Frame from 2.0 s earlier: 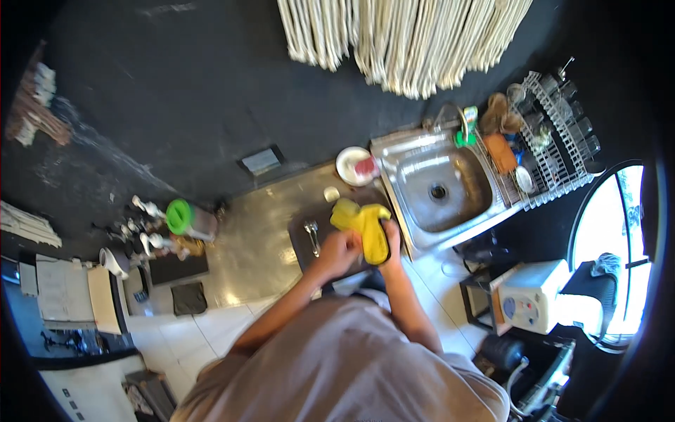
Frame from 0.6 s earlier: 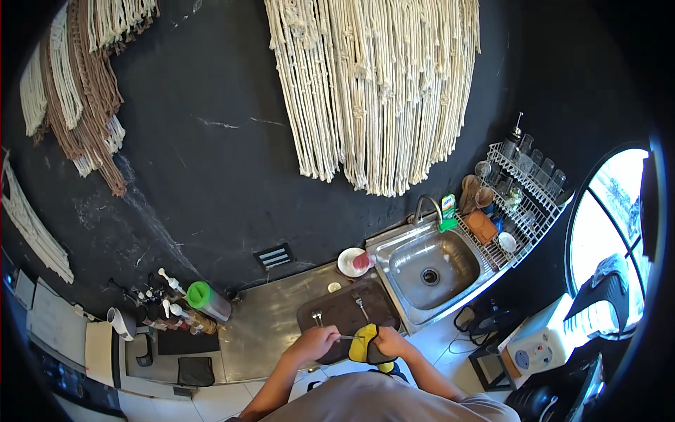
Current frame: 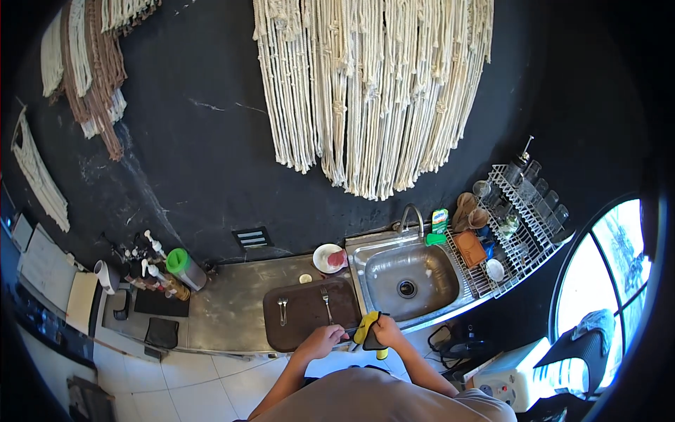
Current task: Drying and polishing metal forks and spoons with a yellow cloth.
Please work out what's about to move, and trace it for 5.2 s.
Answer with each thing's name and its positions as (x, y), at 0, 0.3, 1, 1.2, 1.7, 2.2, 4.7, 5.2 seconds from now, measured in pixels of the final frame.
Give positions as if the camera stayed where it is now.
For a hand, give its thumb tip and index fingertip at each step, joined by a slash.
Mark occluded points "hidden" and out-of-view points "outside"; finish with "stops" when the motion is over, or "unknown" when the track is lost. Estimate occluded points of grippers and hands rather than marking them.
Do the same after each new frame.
yellow and grey cloth: (370, 331) (361, 333) (360, 334) (358, 335) (364, 295) (321, 355) (360, 293) (338, 293)
metal spoon: (346, 341) (342, 334) (338, 332) (336, 332) (296, 316) (259, 390) hidden hidden
left hand: (342, 332)/(345, 338) (335, 336)/(337, 340) (330, 333)/(331, 336) (331, 335)/(330, 339) (286, 331)/(289, 335) (261, 402)/(270, 405) (349, 309)/(349, 313) (331, 309)/(333, 314)
right hand: (372, 324)/(368, 322) (363, 324)/(364, 324) (362, 325)/(360, 325) (360, 326)/(360, 326) (344, 293)/(346, 291) (304, 351)/(305, 347) (367, 293)/(360, 288) (343, 285)/(336, 282)

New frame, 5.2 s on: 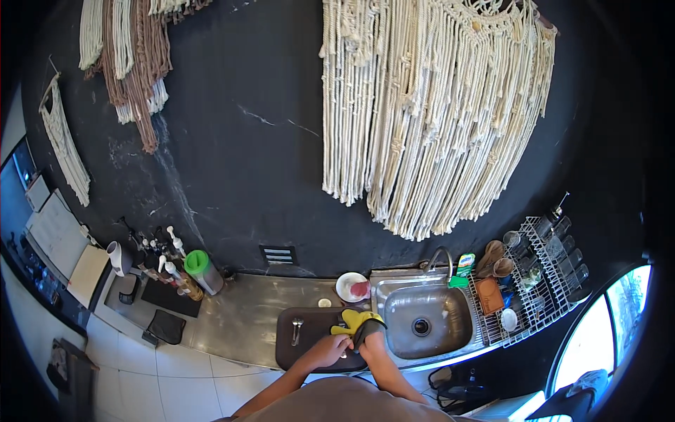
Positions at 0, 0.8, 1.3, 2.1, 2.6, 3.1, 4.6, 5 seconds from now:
yellow and grey cloth: (359, 325) (288, 339) (281, 348) (276, 350) (267, 338) (256, 331) (276, 336) (279, 344)
metal spoon: hidden hidden (280, 326) (268, 329) (257, 316) (244, 299) (268, 296) (266, 303)
left hand: (349, 341)/(350, 346) (271, 330)/(280, 325) (275, 336)/(283, 330) (265, 331)/(273, 332) (258, 320)/(264, 322) (248, 307)/(253, 311) (271, 313)/(271, 318) (271, 320)/(272, 324)
right hand: (365, 319)/(358, 314) (290, 330)/(288, 324) (288, 333)/(279, 331) (278, 339)/(275, 332) (263, 336)/(261, 329) (256, 333)/(254, 327) (272, 330)/(269, 327) (276, 346)/(274, 343)

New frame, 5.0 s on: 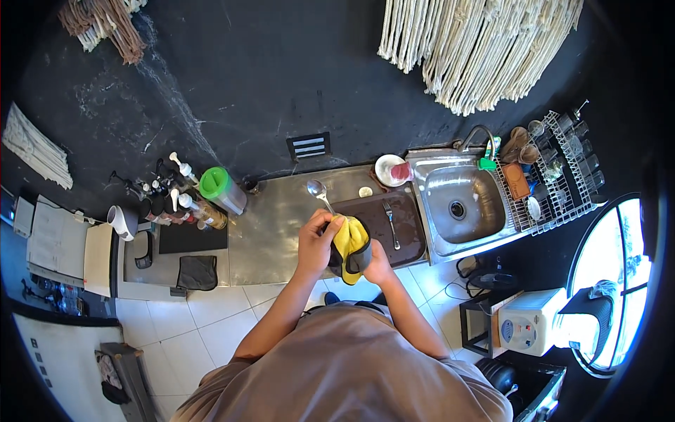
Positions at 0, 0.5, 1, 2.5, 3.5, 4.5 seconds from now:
yellow and grey cloth: (351, 248) (376, 262) (446, 264) (422, 251) (431, 250) (478, 209)
metal spoon: (325, 202) (338, 218) hidden (332, 228) stops
left hand: (340, 220)/(341, 226) (348, 227)/(360, 232) (447, 289)/(445, 293) (331, 238)/(333, 242) (351, 240)/(344, 243) (436, 206)/(434, 206)
right hand: (349, 252)/(344, 248) (390, 269)/(383, 262) (452, 264)/(448, 259) (430, 242)/(424, 239) (440, 240)/(432, 239) (477, 215)/(474, 205)

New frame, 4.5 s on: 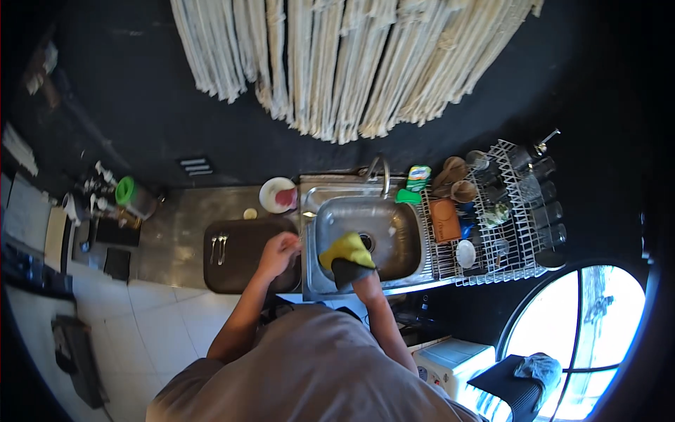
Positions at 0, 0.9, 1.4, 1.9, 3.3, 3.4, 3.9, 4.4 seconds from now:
yellow and grey cloth: (348, 258) (261, 245) (257, 247) (234, 261) (240, 282) (244, 284) (255, 283) (314, 293)
metal fork: hidden hidden (227, 248) (259, 233) (231, 256) (233, 258) (243, 256) (289, 252)
left hand: (299, 245)/(298, 245) (240, 268)/(240, 270) (214, 259)/(222, 264) (230, 277)/(238, 282) (228, 270)/(236, 255) (230, 272)/(239, 258) (243, 268)/(252, 256) (294, 262)/(303, 251)
right hand: (345, 265)/(343, 253) (283, 234)/(276, 227) (267, 250)/(261, 242) (253, 265)/(245, 253) (237, 275)/(233, 264) (241, 275)/(238, 263) (252, 274)/(248, 262) (310, 286)/(303, 275)

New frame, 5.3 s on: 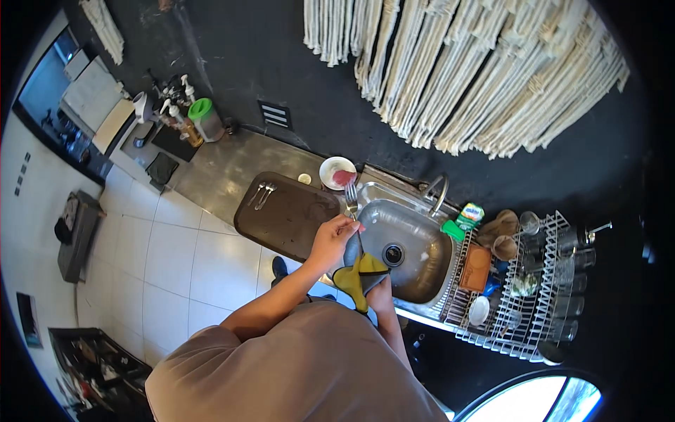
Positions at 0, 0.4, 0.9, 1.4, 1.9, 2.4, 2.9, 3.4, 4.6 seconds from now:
yellow and grey cloth: (359, 279) (371, 267) (393, 229) (337, 230) (278, 211) (279, 215) (269, 200) (278, 208) (308, 220)
metal fork: (356, 219) (298, 205) (281, 190) (281, 190) (262, 174) (263, 175) (261, 184) hidden (275, 212)
left hand: (357, 226)/(360, 232) (295, 198)/(303, 203) (280, 201)/(290, 192) (284, 199)/(286, 200) (251, 193)/(247, 191) (258, 196)/(254, 191) (258, 195)/(261, 196) (256, 218)/(263, 221) (258, 211)/(260, 218)
right hand: (365, 272)/(361, 264) (379, 278)/(377, 262) (373, 231)/(366, 224) (314, 220)/(321, 215) (265, 207)/(272, 198) (268, 212)/(275, 204) (255, 188)/(262, 186) (279, 207)/(282, 200) (312, 212)/(319, 208)

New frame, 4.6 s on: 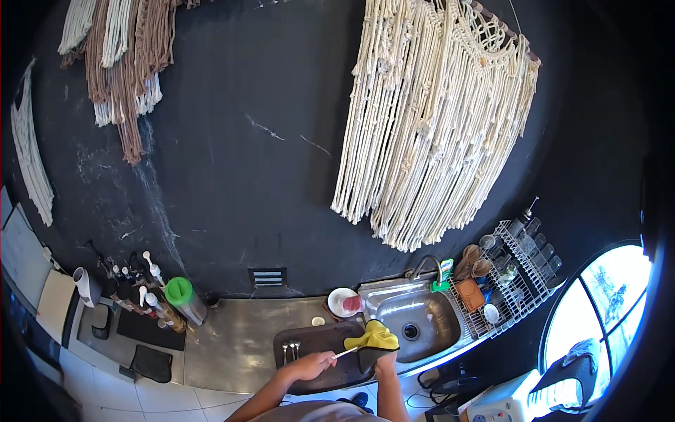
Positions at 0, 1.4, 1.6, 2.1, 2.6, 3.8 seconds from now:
yellow and grey cloth: (373, 342) (377, 335) (358, 358) (333, 381) (328, 382) (315, 377)
metal fork: (344, 353) hidden (358, 322) (332, 347) (316, 345) (289, 345)
left hand: (330, 361)/(331, 366) (321, 348)/(327, 343) (324, 344)/(331, 333) (332, 354)/(341, 348) (310, 338)/(319, 336) (285, 339)/(291, 340)
right hand: (373, 335)/(374, 329) (366, 326)/(368, 316) (348, 351)/(350, 334) (331, 362)/(323, 351) (325, 370)/(319, 358) (304, 376)/(303, 365)

